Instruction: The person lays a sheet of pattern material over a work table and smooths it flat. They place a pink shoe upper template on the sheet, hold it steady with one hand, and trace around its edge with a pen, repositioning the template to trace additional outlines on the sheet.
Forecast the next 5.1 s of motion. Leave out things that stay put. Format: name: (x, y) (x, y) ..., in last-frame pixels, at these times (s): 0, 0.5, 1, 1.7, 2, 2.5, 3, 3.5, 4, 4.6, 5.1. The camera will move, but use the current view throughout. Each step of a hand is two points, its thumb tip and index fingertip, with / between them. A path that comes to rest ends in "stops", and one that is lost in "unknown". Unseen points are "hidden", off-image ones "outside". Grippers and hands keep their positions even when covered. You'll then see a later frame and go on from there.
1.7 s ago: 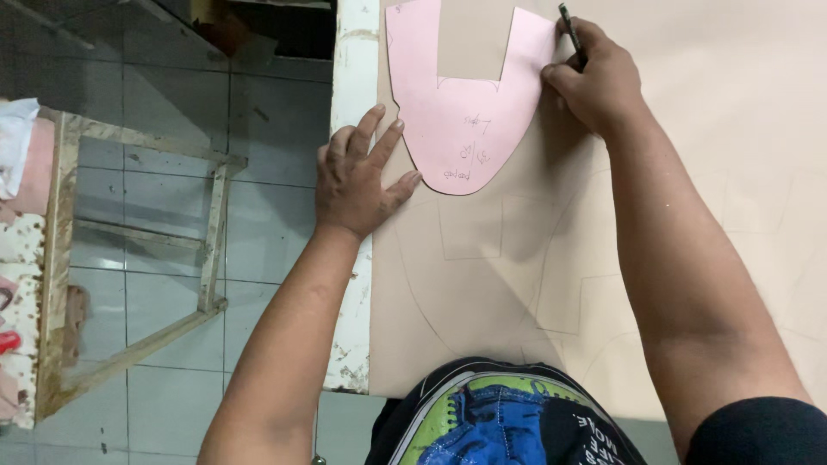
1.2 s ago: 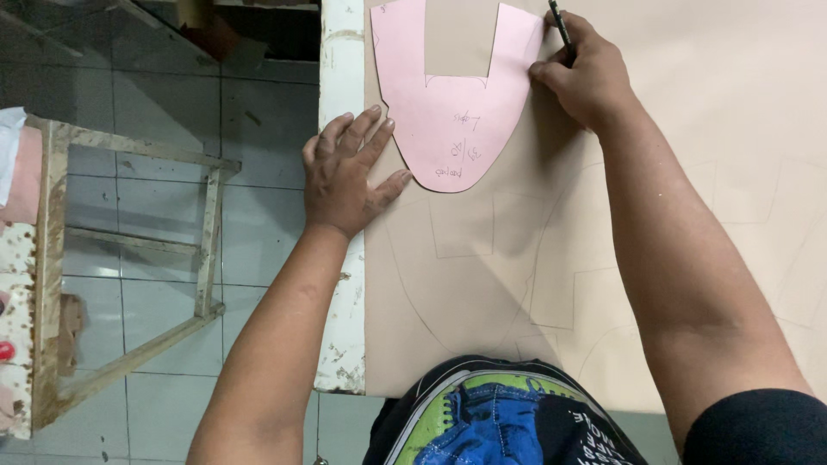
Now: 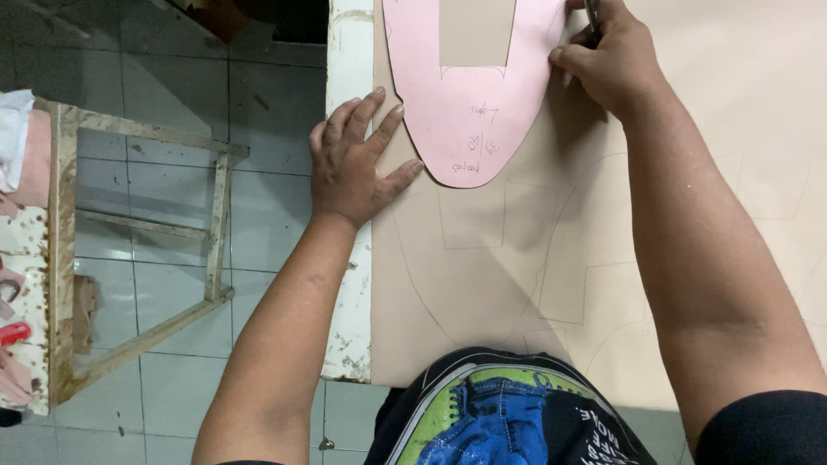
pink shoe upper template: (470, 98) (477, 106) (645, 367) outside outside outside outside outside outside outside outside
dark pen: (593, 18) (581, 45) (746, 382) outside outside outside outside outside outside outside outside
large beige pattern sheet: (575, 213) (575, 213) (575, 213) (575, 213) (575, 213) (575, 213) (575, 213) (815, 243) (818, 234) outside outside
left hand: (422, 168)/(401, 113) (421, 166)/(401, 111) (408, 161)/(396, 114) (633, 354)/(651, 319) (757, 404)/(776, 347) outside outside outside outside outside outside
right hand: (558, 54)/(569, 9) (539, 88)/(602, 7) (693, 365)/(708, 350) outside outside outside outside outside outside outside outside

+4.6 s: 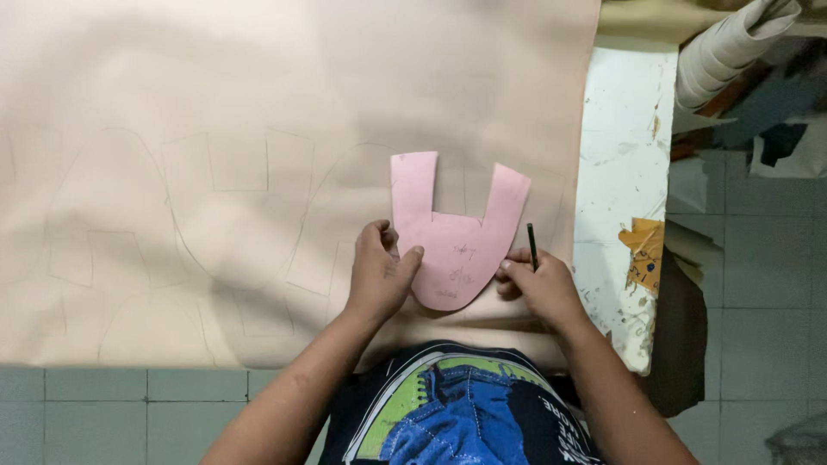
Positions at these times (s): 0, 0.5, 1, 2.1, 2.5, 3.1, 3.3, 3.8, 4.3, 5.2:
pink shoe upper template: (454, 243) (510, 88) (511, 87) (520, 90) (523, 89) (523, 91) (524, 91) (528, 87) (533, 84) (535, 73)
dark pen: (532, 251) (582, 103) (570, 105) (579, 106) (585, 108) (587, 110) (586, 111) (588, 108) stops
left hand: (414, 245)/(390, 221) (450, 123)/(428, 74) (451, 132)/(439, 76) (462, 135)/(449, 80) (464, 135)/(454, 81) (464, 135)/(455, 82) (464, 135)/(454, 80) (467, 133)/(457, 79) (473, 130)/(463, 75) (478, 138)/(462, 80)
right hand: (504, 261)/(503, 258) (542, 127)/(554, 124) (535, 132)/(557, 132) (554, 129)/(582, 81) (557, 134)/(585, 84) (557, 140)/(585, 88) (555, 139)/(585, 85) (559, 135)/(589, 84) (565, 134)/(593, 81) (564, 128)/(588, 77)

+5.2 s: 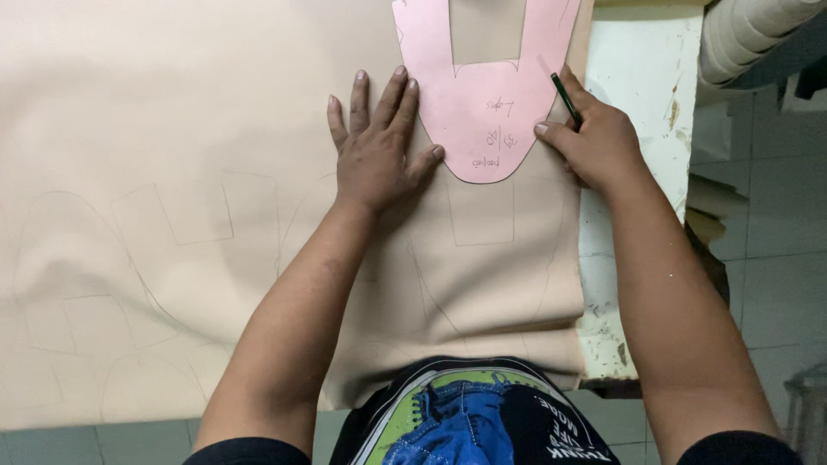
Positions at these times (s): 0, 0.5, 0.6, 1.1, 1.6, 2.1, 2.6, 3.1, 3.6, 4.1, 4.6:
dark pen: (567, 102) (571, 100) (569, 100) (589, 71) outside outside outside outside outside outside outside
large beige pattern sheet: (278, 200) (278, 200) (278, 200) (278, 200) (278, 200) (290, 193) stops
left hand: (441, 153)/(417, 87) (443, 149)/(428, 91) (443, 150)/(428, 90) (465, 157)/(450, 89) (471, 137)/(487, 100) (466, 161)/(456, 112) (483, 187)/(467, 129) (485, 185)/(465, 123) (484, 185)/(460, 121) (472, 186)/(464, 126) (471, 180)/(459, 121)
right hand: (539, 133)/(565, 67) (542, 134)/(570, 69) (541, 135)/(568, 67) (558, 99)/(574, 67) outside outside unknown

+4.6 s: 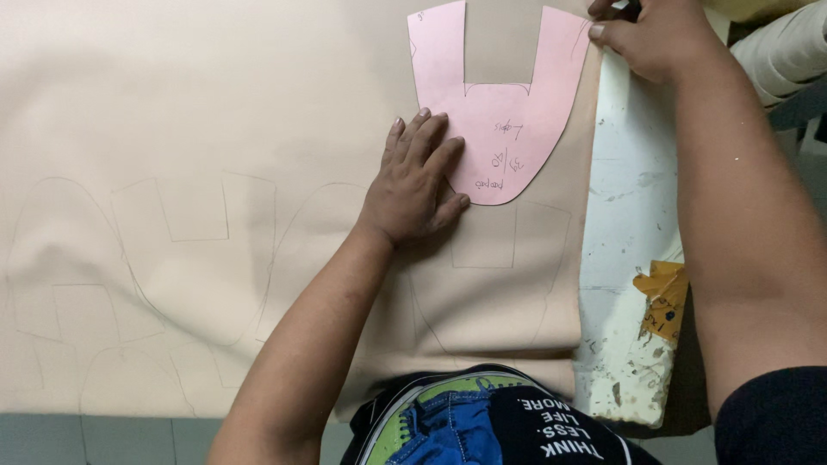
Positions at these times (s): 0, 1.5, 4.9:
dark pen: (632, 9) hidden outside
left hand: (465, 198)/(455, 137) (464, 190)/(468, 141) (460, 149)/(496, 103)

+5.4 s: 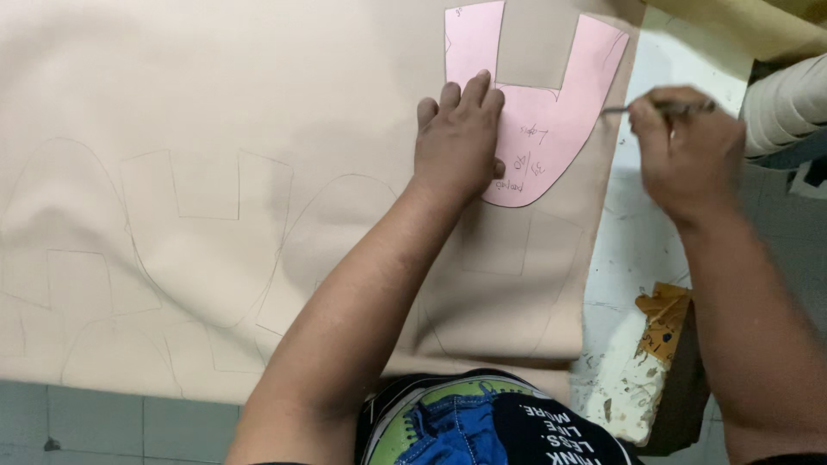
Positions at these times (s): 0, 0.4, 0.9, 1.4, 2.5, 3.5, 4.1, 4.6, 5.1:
pink shoe upper template: (525, 119) (524, 119) (524, 116) (509, 143) (361, 79) (363, 74) stops
dark pen: (662, 107) (547, 212) (625, 92) (627, 163) (463, 160) (458, 161) stops
left hand: (491, 165)/(497, 103) (487, 156)/(484, 119) (474, 128)/(474, 85) (432, 144)/(432, 144) (297, 142)/(275, 108) (294, 167)/(276, 137) (291, 166)/(274, 133) (292, 159)/(277, 129) (283, 154)/(273, 130)
right hand: (646, 101)/(642, 118) (518, 212)/(532, 210) (601, 115)/(592, 111) (627, 140)/(586, 151) (444, 185)/(450, 145) (440, 176)/(447, 142) (438, 173)/(446, 142) (441, 169)/(448, 139) (441, 167)/(447, 136)

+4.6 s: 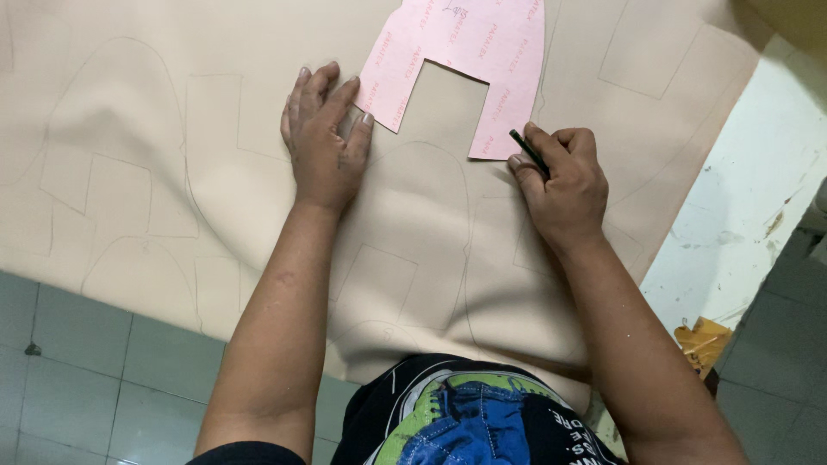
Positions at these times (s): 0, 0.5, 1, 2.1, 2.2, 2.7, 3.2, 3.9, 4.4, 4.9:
pink shoe upper template: (465, 40) (464, 39) (464, 39) (465, 41) (464, 41) (464, 39) (461, 34) (485, 24) (451, 12) (455, 13)
dark pen: (531, 155) (531, 152) (531, 154) (530, 158) (530, 158) (526, 157) (537, 132) (343, 26) hidden hidden
left hand: (366, 119)/(357, 84) (359, 112)/(353, 84) (360, 127)/(354, 89) (379, 122)/(359, 93) (378, 121)/(359, 91) (373, 118)/(355, 87) (482, 129)/(467, 47) (477, 122)/(442, 71) (444, 105)/(482, 7) (435, 100)/(480, 2)
right hand: (514, 161)/(529, 133) (515, 159)/(529, 129) (514, 160)/(530, 130) (514, 164)/(526, 136) (512, 164)/(526, 137) (510, 161)/(525, 136) (538, 145)/(547, 134) (323, 13)/(341, 15) unknown

